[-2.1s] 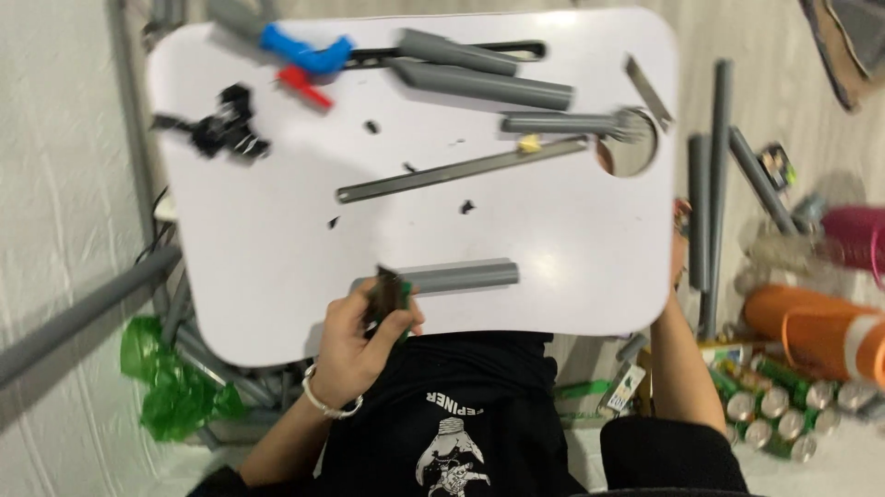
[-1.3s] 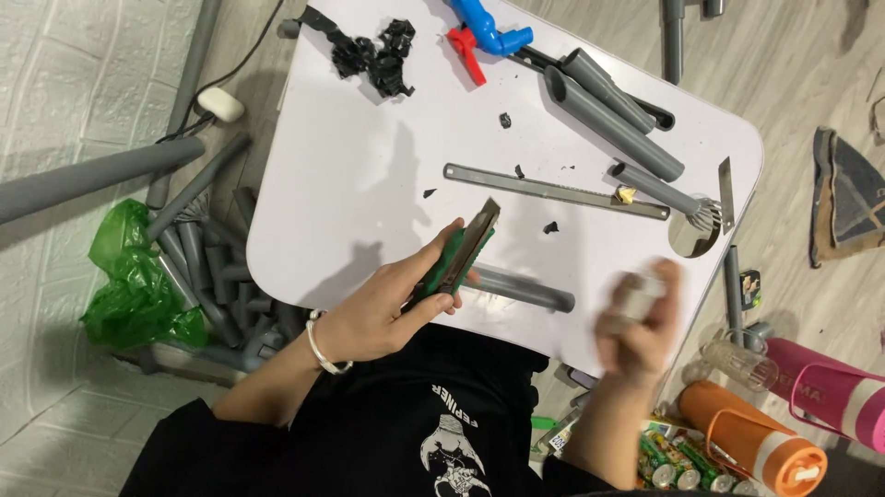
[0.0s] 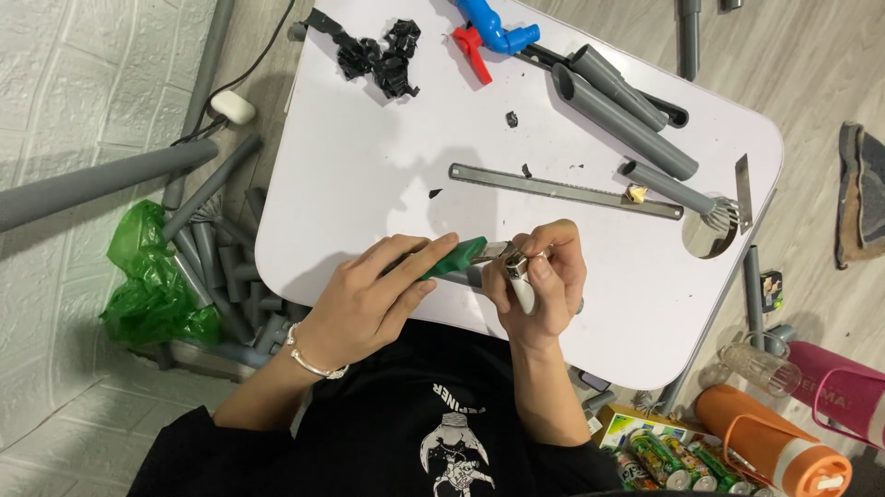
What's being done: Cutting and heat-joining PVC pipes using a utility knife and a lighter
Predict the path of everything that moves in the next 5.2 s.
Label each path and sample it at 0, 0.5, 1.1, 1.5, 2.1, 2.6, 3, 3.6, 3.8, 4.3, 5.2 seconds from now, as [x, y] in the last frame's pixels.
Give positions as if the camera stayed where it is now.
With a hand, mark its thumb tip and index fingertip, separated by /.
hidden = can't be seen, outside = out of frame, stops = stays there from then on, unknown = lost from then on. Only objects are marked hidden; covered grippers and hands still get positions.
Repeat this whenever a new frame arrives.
green utility knife: [442, 260] [450, 261] [449, 261] [447, 260] [447, 259] [446, 268] [445, 277] [448, 283] [448, 284] [452, 289] [445, 227]
white lighter: [521, 284] [525, 283] [534, 285] [536, 287] [539, 287] [539, 286] [536, 285] [533, 286] [532, 288] [541, 290] [514, 282]
left hand: [430, 280]/[455, 235] [435, 282]/[460, 239] [436, 279]/[457, 238] [435, 279]/[449, 236] [438, 277]/[449, 234] [451, 295]/[461, 242] [450, 301]/[461, 254] [436, 315]/[463, 261] [430, 320]/[452, 261] [433, 334]/[447, 274] [457, 246]/[465, 196]
right hand: [539, 263]/[531, 253] [545, 263]/[538, 251] [556, 261]/[547, 253] [561, 265]/[550, 257] [564, 264]/[555, 257] [566, 260]/[557, 256] [561, 259]/[553, 254] [551, 263]/[546, 257] [551, 264]/[543, 260] [561, 268]/[553, 262] [516, 264]/[511, 257]

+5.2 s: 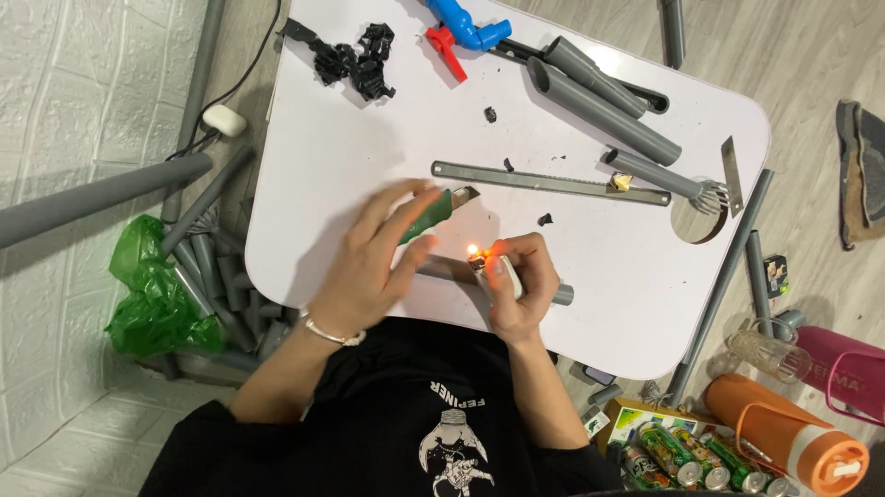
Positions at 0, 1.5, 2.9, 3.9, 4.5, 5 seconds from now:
green utility knife: [419, 221] [433, 255] stops
white lighter: [498, 275] [551, 282] [546, 306] [547, 314] [547, 314] [615, 337]
left hand: [436, 240]/[442, 191] [464, 266]/[541, 242] [549, 312]/[694, 362] [546, 309]/[670, 334] [530, 314]/[665, 324] [519, 308]/[640, 304]
right hand: [499, 257]/[495, 250] [560, 263]/[553, 254] [579, 303]/[576, 290] [580, 309]/[576, 299] [597, 311]/[589, 298] [661, 329]/[646, 318]

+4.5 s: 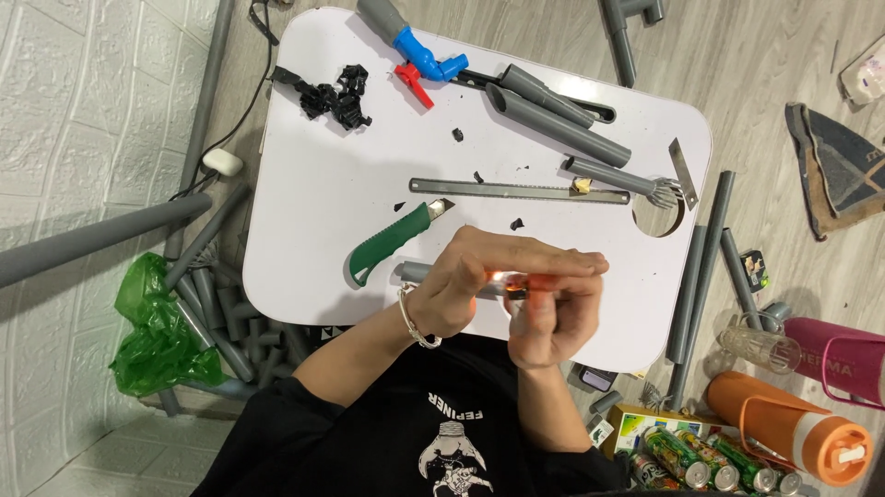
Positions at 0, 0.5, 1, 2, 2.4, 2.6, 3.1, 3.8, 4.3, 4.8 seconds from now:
white lighter: [514, 300] [574, 311] [488, 309] [570, 301] [548, 303] [518, 299] [537, 285] [469, 226] [469, 258] [473, 263]
left hand: [468, 265]/[592, 274] [464, 267]/[576, 265] [432, 274]/[591, 263] [430, 278]/[564, 260] [447, 287]/[568, 256] [451, 286]/[573, 254] [425, 203]/[466, 239] [449, 234]/[494, 206] [484, 244]/[501, 237] [488, 257]/[495, 252]
right hand: [557, 290]/[552, 282] [610, 296]/[600, 291] [499, 299]/[502, 288] [599, 286]/[595, 279] [585, 290]/[580, 284] [540, 299]/[539, 292] [556, 282]/[560, 259] [526, 242]/[523, 223] [576, 243]/[534, 200] [593, 254]/[554, 188]

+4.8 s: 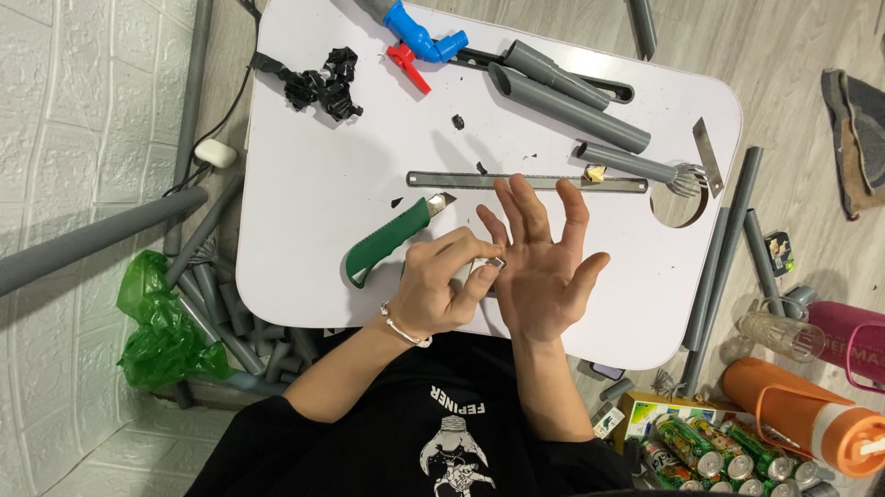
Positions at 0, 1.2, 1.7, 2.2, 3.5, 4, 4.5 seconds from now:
white lighter: [478, 271] [488, 274] [488, 295] [491, 289] [483, 264] [487, 275] [485, 264]
left hand: [494, 265]/[502, 257] [474, 254]/[509, 252] [502, 300]/[518, 268] [516, 287]/[509, 279] [475, 256]/[486, 251] [480, 270]/[489, 262] [477, 250]/[492, 249]
right hand: [610, 261]/[567, 186] [577, 269]/[552, 212] [569, 262]/[556, 218] [623, 301]/[579, 225] [603, 361]/[533, 268] [582, 329]/[515, 249] [592, 382]/[523, 292]

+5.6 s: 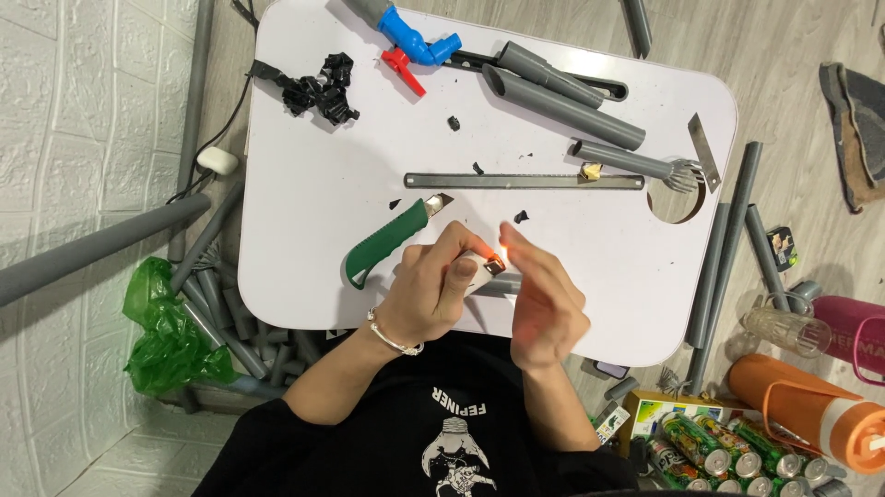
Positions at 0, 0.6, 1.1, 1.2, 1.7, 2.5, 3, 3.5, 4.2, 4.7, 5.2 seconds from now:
green utility knife: [391, 237] [391, 237] [391, 237] [391, 237] [399, 229] [447, 240] [447, 244] [449, 246] [447, 247] stops
white lighter: [480, 272] [474, 279] [476, 261] [495, 262] [532, 248] [525, 259] stops
left hand: [469, 263]/[485, 261] [473, 289]/[482, 267] [475, 317]/[481, 230] [472, 318]/[484, 233] [416, 239]/[404, 212] [463, 255]/[472, 216] [465, 262]/[472, 222] [464, 263]/[475, 224] [465, 265]/[475, 226] [459, 263]/[469, 237] [461, 263]/[471, 238]
right hand: [565, 317]/[503, 261] [549, 246]/[526, 236] [465, 283]/[474, 246] [480, 264]/[485, 237] [525, 246]/[509, 241] [540, 250]/[510, 266] [536, 242]/[512, 266] [537, 247]/[508, 267] stops

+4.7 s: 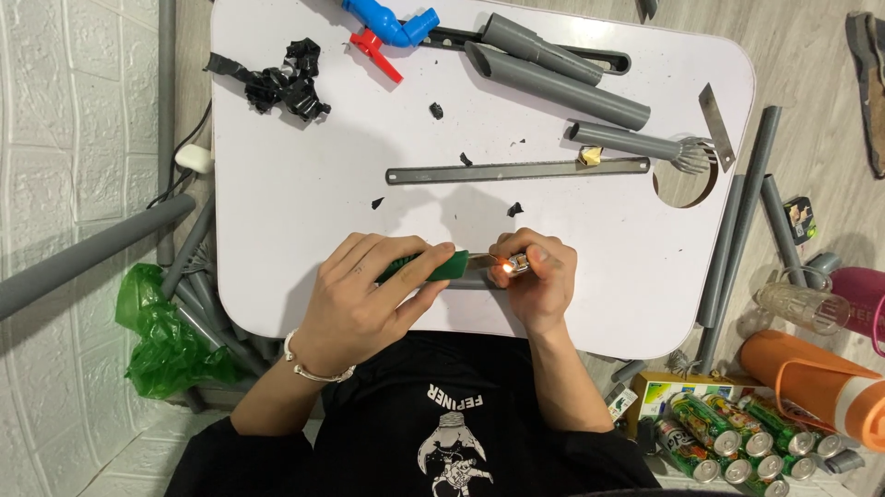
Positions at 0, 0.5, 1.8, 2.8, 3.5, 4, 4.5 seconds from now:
left hand: [445, 275]/[454, 248] [446, 276]/[455, 251] [446, 290]/[454, 253] [431, 272]/[444, 272] [411, 270]/[441, 276] [420, 266]/[439, 280] [417, 266]/[437, 280]

